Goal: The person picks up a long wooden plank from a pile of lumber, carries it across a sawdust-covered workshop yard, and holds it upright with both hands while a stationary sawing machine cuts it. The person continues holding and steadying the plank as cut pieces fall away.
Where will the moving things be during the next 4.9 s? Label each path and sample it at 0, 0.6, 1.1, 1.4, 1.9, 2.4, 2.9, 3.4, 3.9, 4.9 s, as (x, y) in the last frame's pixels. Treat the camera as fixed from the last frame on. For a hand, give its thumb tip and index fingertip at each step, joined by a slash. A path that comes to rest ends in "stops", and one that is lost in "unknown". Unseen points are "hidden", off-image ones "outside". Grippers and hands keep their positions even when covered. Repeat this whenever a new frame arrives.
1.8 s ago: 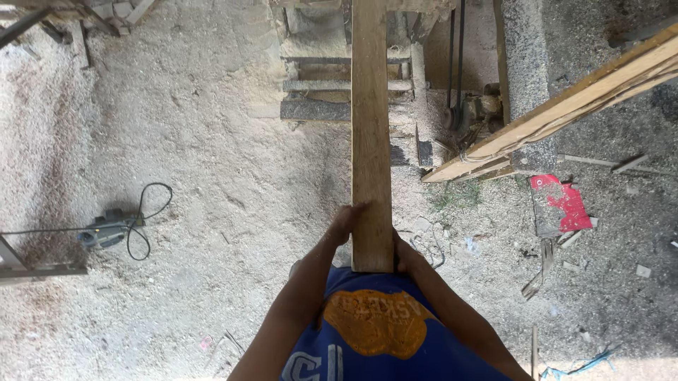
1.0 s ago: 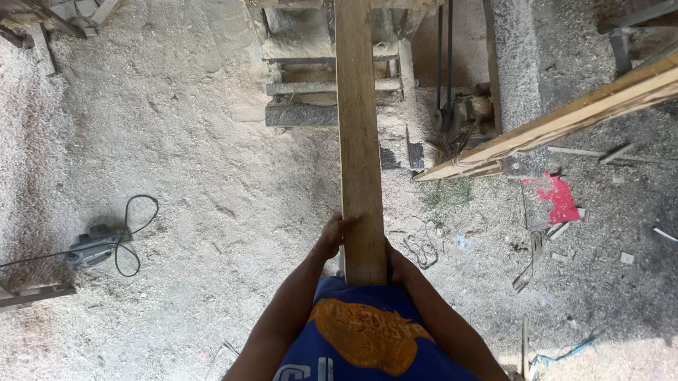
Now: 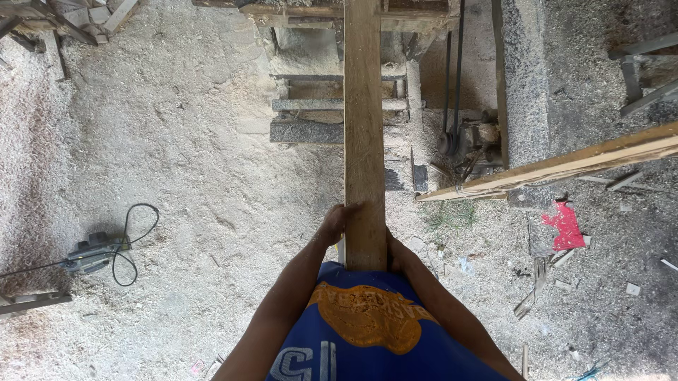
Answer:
long wooden plank: (363, 127) (365, 108) (365, 98) (365, 91) (365, 79) (368, 74) (384, 67) (466, 118) stops
left hand: (361, 202)/(364, 210) (362, 182)/(367, 190) (361, 169)/(364, 182) (362, 161)/(364, 174) (363, 148)/(365, 160) (358, 135)/(345, 147) (303, 121)/(310, 136) (185, 18)/(200, 35) outside outside
right hand: (380, 217)/(358, 233) (382, 198)/(359, 215) (382, 188)/(361, 205) (382, 179)/(360, 197) (382, 164)/(359, 184) (380, 151)/(359, 169) (404, 103)/(422, 112) (211, 10)/(221, 23) outside outside

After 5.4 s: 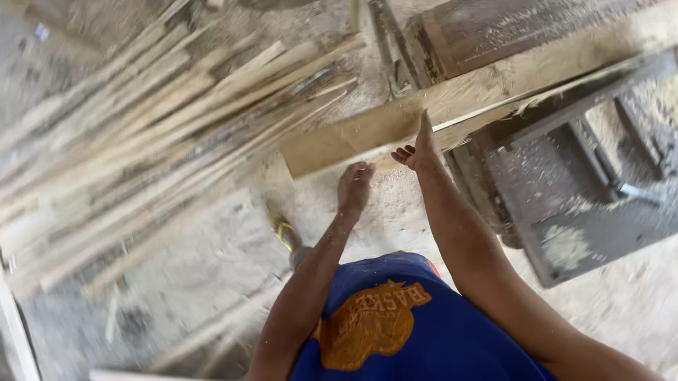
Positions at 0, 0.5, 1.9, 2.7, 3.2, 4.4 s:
long wooden plank: (487, 90) (434, 126) (397, 146) (382, 150) (369, 155) (352, 160)
thin wooden offcut strip: (530, 104) (501, 108) (480, 120) (467, 122) (453, 128) (436, 135)
left hand: (373, 164)/(371, 170) (332, 153)/(333, 144) (309, 169)/(325, 159) (293, 175)/(310, 163) (283, 178)/(301, 164) (256, 188)/(276, 175)
right hand: (428, 108)/(418, 126) (435, 125)/(423, 133) (411, 154)/(397, 158) (395, 159)/(380, 161) (385, 164)/(372, 165) (359, 173)/(350, 171)

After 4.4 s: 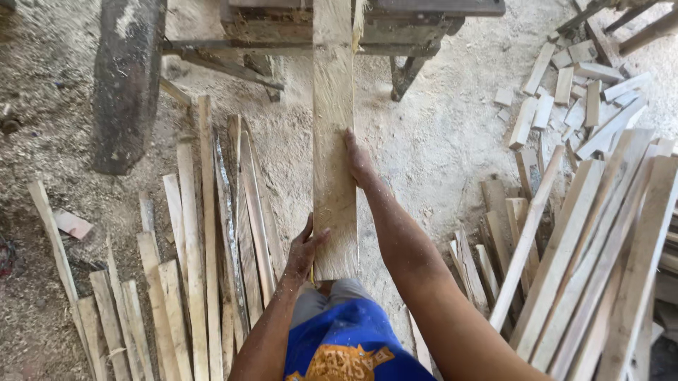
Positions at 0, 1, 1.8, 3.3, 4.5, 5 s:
long wooden plank: (334, 132) (334, 140) (335, 154) (337, 178) (337, 207) (334, 203)
thin wooden offcut strip: (359, 23) (360, 30) (360, 45) (362, 72) (362, 103) (362, 92)
left hand: (327, 231)/(316, 214) (329, 248)/(315, 228) (330, 262)/(315, 240) (334, 294)/(315, 268) (331, 293)/(315, 273) (311, 318)/(327, 312)
right hand: (349, 129)/(337, 146) (351, 142)/(341, 159) (350, 157)/(341, 170) (353, 185)/(343, 184) (352, 215)/(340, 215) (348, 217)/(337, 224)

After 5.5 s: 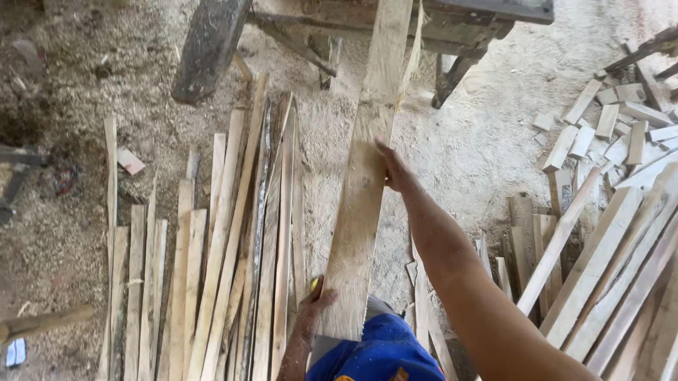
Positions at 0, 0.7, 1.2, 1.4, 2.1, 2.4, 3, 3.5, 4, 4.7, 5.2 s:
long wooden plank: (367, 159) (367, 180) (365, 185) (364, 191) (362, 198) (361, 202) (360, 212) (364, 214) (363, 210) (360, 221) (358, 229)
thin wooden offcut strip: (413, 53) (412, 70) (412, 75) (411, 82) (411, 87) (411, 91) (411, 97) (413, 100) (412, 96) (411, 105) (409, 109)
left hand: (334, 293)/(326, 278) (336, 302)/(325, 286) (335, 314)/(323, 295) (334, 318)/(323, 297) (329, 331)/(320, 308) (328, 339)/(320, 316) (330, 350)/(320, 325) (335, 349)/(331, 320) (342, 279)/(339, 262) (343, 283)/(340, 265) (341, 290)/(333, 267)
right hand: (377, 138)/(371, 153) (376, 152)/(367, 159) (375, 160)/(365, 167) (374, 164)/(365, 170) (370, 175)/(361, 179) (369, 181)/(365, 183) (371, 190)/(362, 193) (373, 197)/(363, 198) (370, 193)/(361, 196) (372, 197)/(365, 196) (370, 203)/(365, 199)

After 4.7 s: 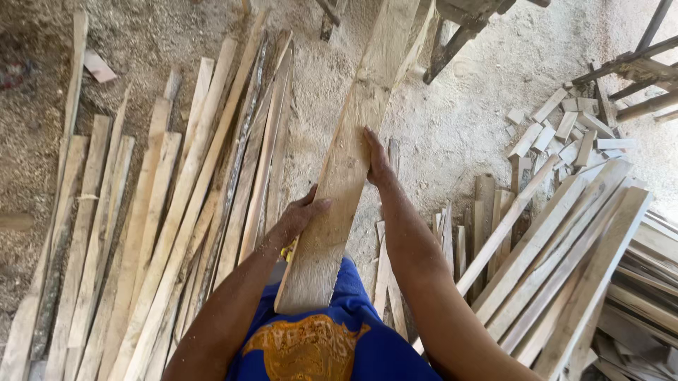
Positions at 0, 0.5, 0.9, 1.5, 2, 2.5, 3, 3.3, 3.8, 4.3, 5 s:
long wooden plank: (350, 150) (347, 157) (345, 162) (340, 171) (341, 177) (337, 188) (333, 190) (328, 197) (325, 204) (327, 197) (356, 114)
thin wooden offcut strip: (416, 44) (414, 48) (414, 53) (410, 64) (412, 67) (410, 73) (407, 68) (404, 70) (397, 65) (411, 79) (411, 79)
left hand: (326, 201)/(323, 191) (323, 208)/(316, 192) (320, 215)/(312, 199) (315, 229)/(308, 210) (313, 238)/(305, 220) (311, 250)/(304, 227) (306, 250)/(296, 228) (302, 255)/(292, 232) (296, 269)/(286, 245) (294, 274)/(287, 253) (332, 169)/(326, 160)
right hand: (366, 126)/(356, 133) (363, 132)/(355, 136) (360, 137)/(351, 140) (356, 148)/(343, 152) (354, 156)/(344, 161) (351, 167)/(344, 167) (349, 167)/(342, 166) (344, 171)/(338, 169) (339, 182)/(332, 181) (340, 185)/(332, 185) (384, 104)/(395, 121)

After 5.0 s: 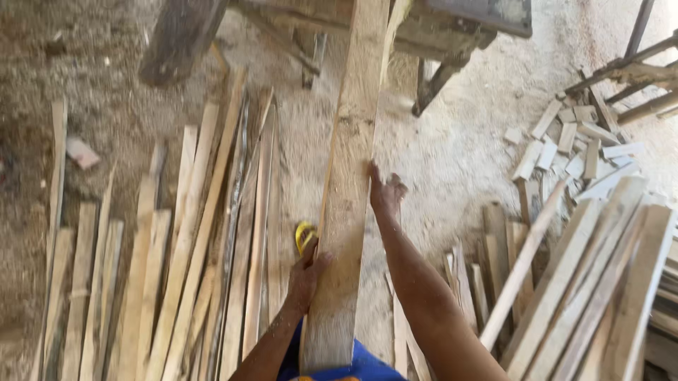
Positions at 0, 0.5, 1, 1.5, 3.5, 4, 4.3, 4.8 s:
long wooden plank: (347, 180) (337, 99) outside stops
thin wooden offcut strip: (393, 32) (388, 18) (405, 29) (510, 1) hidden hidden hidden hidden
left hand: (328, 252)/(321, 235) (310, 157)/(304, 155) (381, 108)/(368, 98) (493, 114)/(488, 110) (660, 24)/(644, 19) outside outside outside
right hand: (375, 164)/(390, 175) (346, 129)/(363, 124) (390, 118)/(382, 126) (472, 178)/(471, 201) unknown

